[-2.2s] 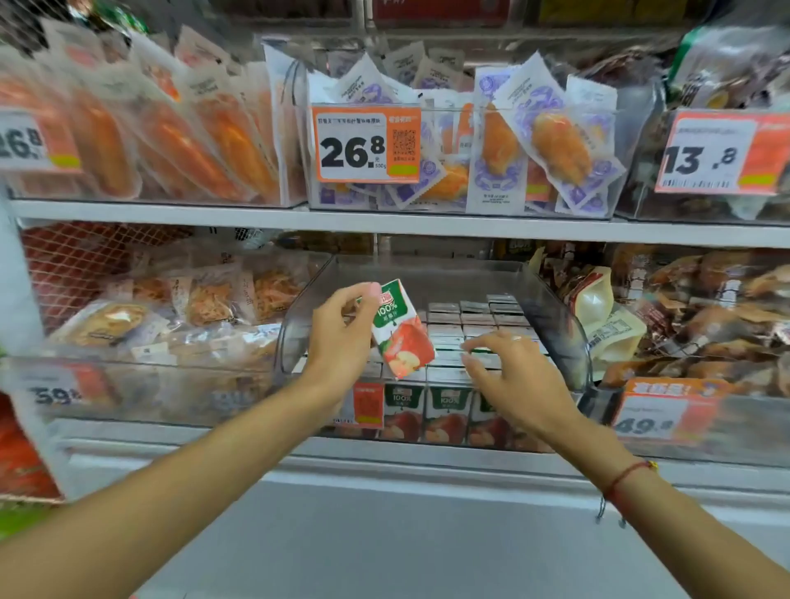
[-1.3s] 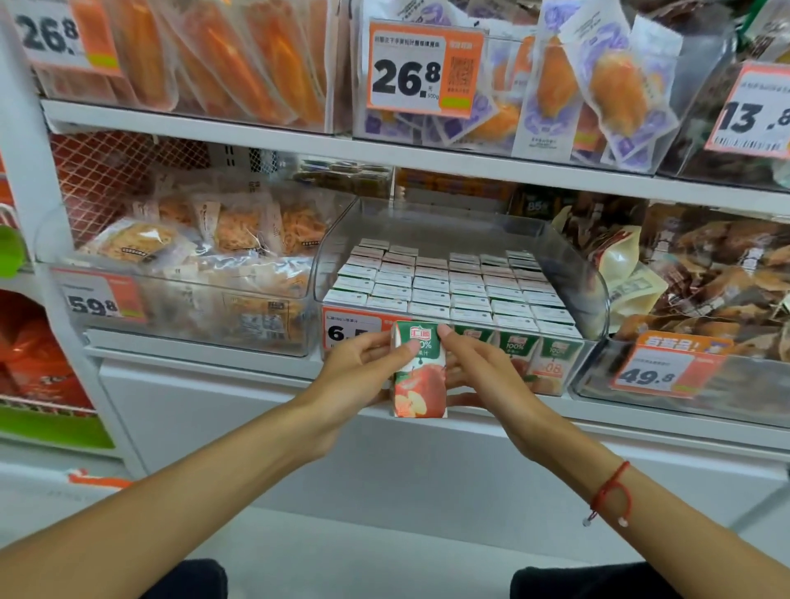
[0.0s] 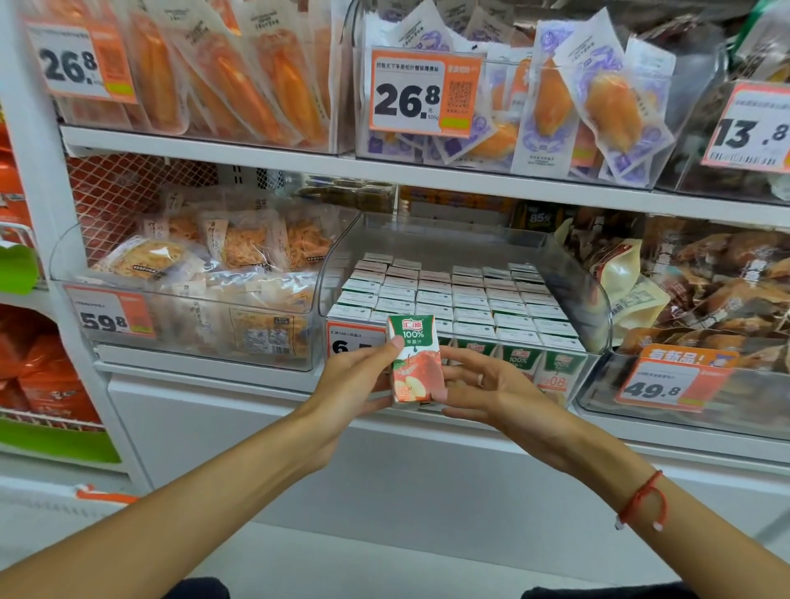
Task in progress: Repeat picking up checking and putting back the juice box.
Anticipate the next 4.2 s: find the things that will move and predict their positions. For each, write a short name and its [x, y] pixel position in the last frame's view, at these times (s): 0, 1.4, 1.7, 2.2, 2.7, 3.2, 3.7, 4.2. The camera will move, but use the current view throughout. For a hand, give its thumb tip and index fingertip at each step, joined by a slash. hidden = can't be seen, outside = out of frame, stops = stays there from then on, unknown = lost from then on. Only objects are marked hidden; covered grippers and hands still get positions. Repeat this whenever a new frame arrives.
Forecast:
green and white apple juice box: [416, 359] [407, 344] [410, 345] [412, 337] [421, 335] [418, 357] [417, 337] [419, 325]
left hand: [398, 336]/[417, 346] [403, 325]/[405, 325] [401, 322]/[409, 330] [419, 357]/[416, 311] [424, 364]/[428, 300] [405, 330]/[398, 341] [406, 322]/[382, 318] [384, 287]/[418, 331]
right hand: [434, 399]/[423, 354] [420, 374]/[421, 332] [423, 376]/[420, 347] [452, 338]/[430, 315] [460, 337]/[440, 304] [442, 347]/[426, 327] [440, 346]/[424, 351] [446, 356]/[437, 313]

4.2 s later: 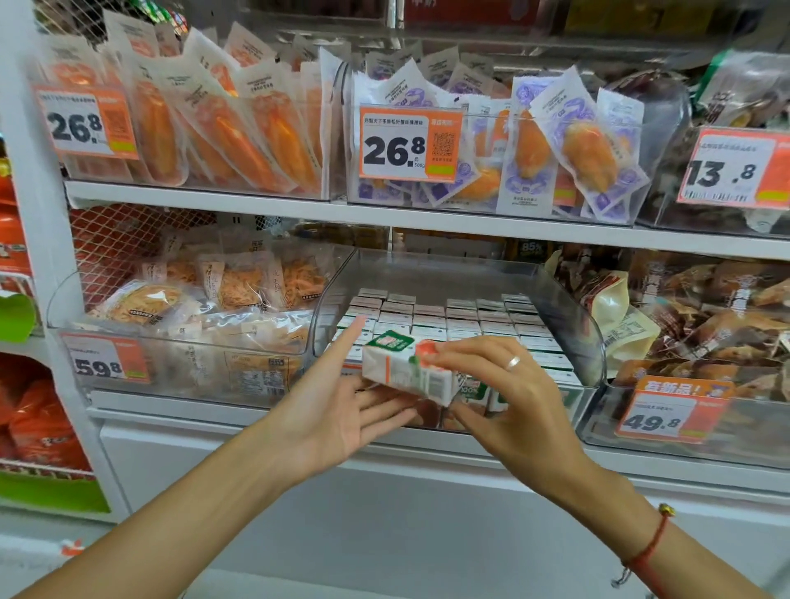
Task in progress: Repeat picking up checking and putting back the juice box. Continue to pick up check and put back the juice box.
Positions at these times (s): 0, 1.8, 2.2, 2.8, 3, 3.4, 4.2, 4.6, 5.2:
green and white apple juice box: [411, 367] [431, 302] stops
green and white apple juice box: hidden [466, 398] [466, 398] [466, 398] [467, 397] [476, 343] [415, 418] [422, 399] [405, 399]
left hand: [376, 328]/[412, 370] [427, 302]/[437, 293] [475, 364]/[476, 362] [474, 377]/[456, 366] [476, 377]/[454, 368] [477, 329]/[466, 314] [398, 372]/[420, 383] [400, 390]/[412, 389] [386, 391]/[393, 379]
right hand: [440, 396]/[429, 353] [488, 367]/[479, 345] [493, 369]/[483, 359] [503, 402]/[496, 353] [503, 401]/[497, 355] [500, 404]/[497, 356] [425, 386]/[406, 391] [438, 374]/[417, 382] [415, 453]/[412, 389]

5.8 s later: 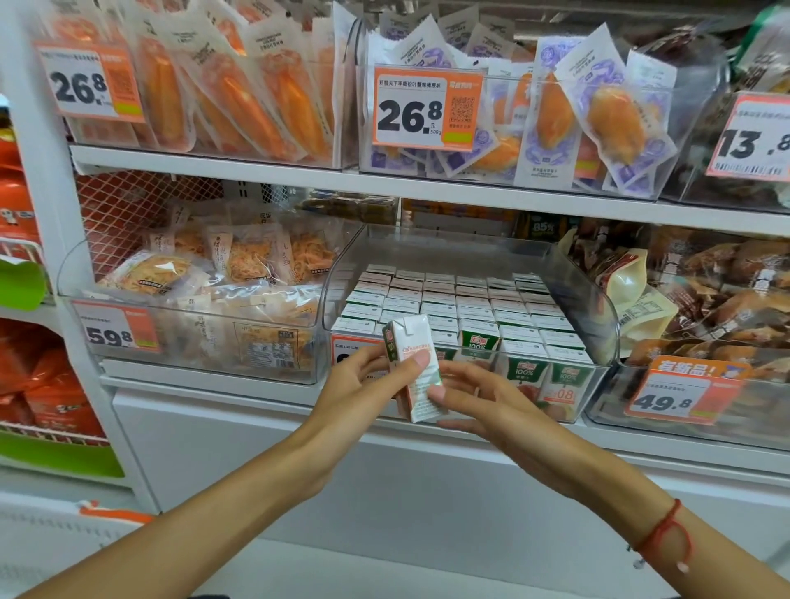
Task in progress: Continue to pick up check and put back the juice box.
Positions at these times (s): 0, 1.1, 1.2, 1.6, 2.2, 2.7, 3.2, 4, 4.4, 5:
green and white apple juice box: [413, 368] [443, 368] [445, 368] [434, 376] [417, 398] [438, 342] [416, 358] [464, 315] [487, 323] [498, 348]
left hand: [424, 356]/[418, 343] [421, 392]/[445, 340] [423, 391]/[448, 340] [421, 362]/[422, 329] [403, 367]/[401, 373] [397, 331]/[399, 343] [421, 362]/[411, 339] [446, 329]/[435, 282] [468, 329]/[473, 284] [489, 340]/[502, 307]
right hand: [425, 398]/[417, 368] [446, 388]/[443, 338] [449, 389]/[444, 339] [463, 367]/[456, 329] [443, 373]/[421, 380] [440, 372]/[453, 326] [437, 366]/[424, 342] [503, 359]/[511, 324] [512, 373]/[512, 333] [513, 372]/[513, 331]

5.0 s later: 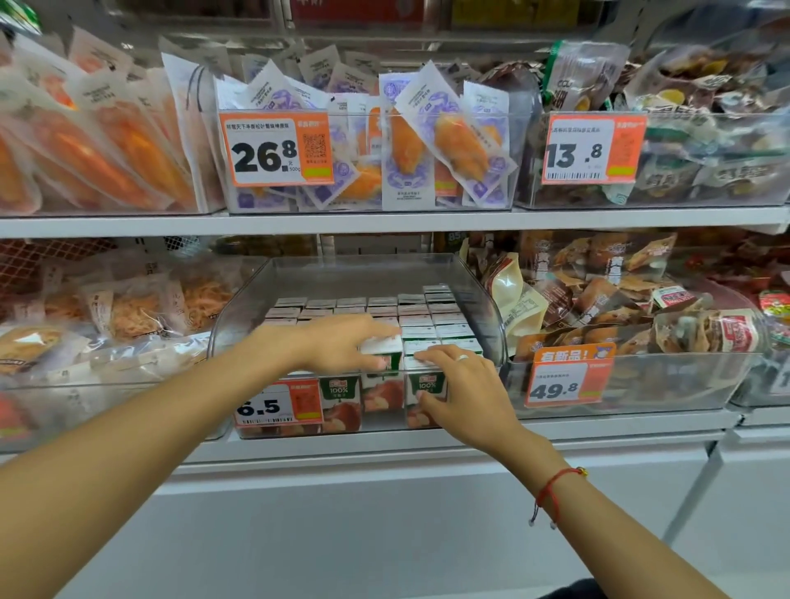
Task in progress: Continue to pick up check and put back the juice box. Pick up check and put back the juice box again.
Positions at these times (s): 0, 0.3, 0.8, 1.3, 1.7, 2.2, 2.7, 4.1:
green and white apple juice box: [381, 371] [383, 396] [372, 382] stops
green and white apple juice box: [375, 358] [375, 358] [375, 358] [384, 346] [372, 313] [302, 441] [285, 437] [274, 423]
left hand: [388, 360]/[401, 325] [382, 359]/[390, 356] [377, 353]/[375, 340] [382, 351]/[372, 335] [361, 292]/[351, 285] [299, 378]/[325, 387] [303, 407]/[303, 394] [298, 397]/[314, 384]
right hand: [416, 387]/[414, 346] [414, 387]/[414, 346] [414, 385]/[413, 346] [410, 395]/[410, 351] [398, 384]/[411, 352] [321, 390]/[312, 392] [327, 404]/[319, 394] [308, 442]/[306, 410]

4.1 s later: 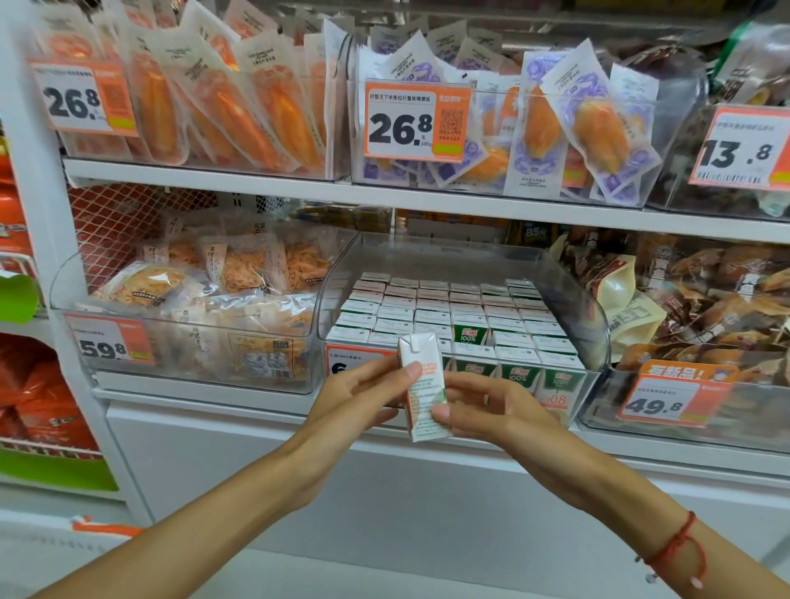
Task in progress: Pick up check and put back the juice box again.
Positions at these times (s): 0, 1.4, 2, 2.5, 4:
green and white apple juice box: [425, 387] [410, 370] [424, 374] [406, 401] [447, 359]
left hand: [418, 367]/[427, 358] [430, 401]/[399, 332] [440, 412]/[425, 340] [403, 369]/[401, 383] [419, 346]/[408, 335]
right hand: [424, 412]/[414, 382] [421, 406]/[418, 360] [457, 370]/[443, 355] [423, 405]/[409, 368] [440, 391]/[459, 337]

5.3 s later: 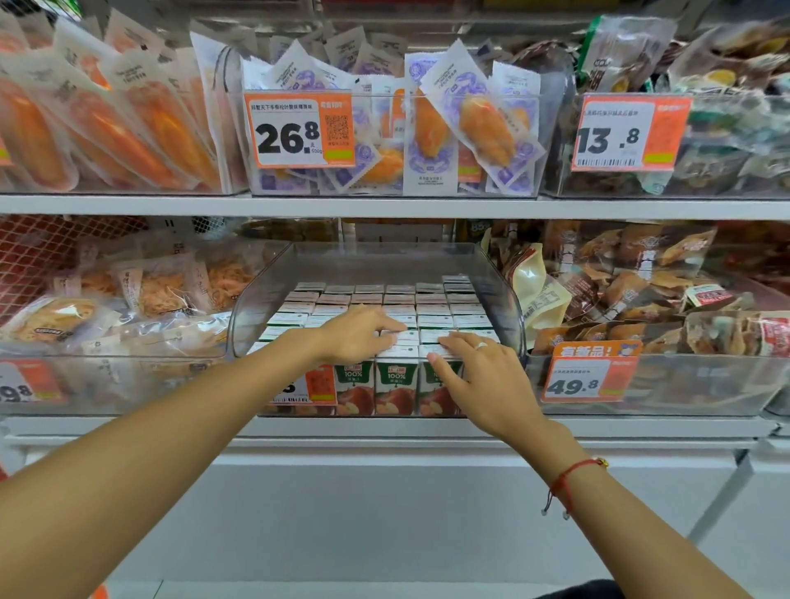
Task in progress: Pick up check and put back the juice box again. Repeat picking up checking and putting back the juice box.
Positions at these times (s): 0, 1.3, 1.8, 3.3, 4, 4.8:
green and white apple juice box: [405, 338] [399, 315] [378, 293] [315, 407] [326, 387] [322, 382]
left hand: [393, 335]/[402, 326] [401, 311]/[391, 299] [356, 266]/[354, 260] [307, 385]/[299, 378] [306, 376]/[316, 364] [325, 409]/[314, 356]
right hand: [432, 353]/[440, 337] [428, 349]/[436, 335] [431, 346]/[436, 325] [310, 433]/[327, 400] [313, 421]/[332, 387] [351, 363]/[340, 366]

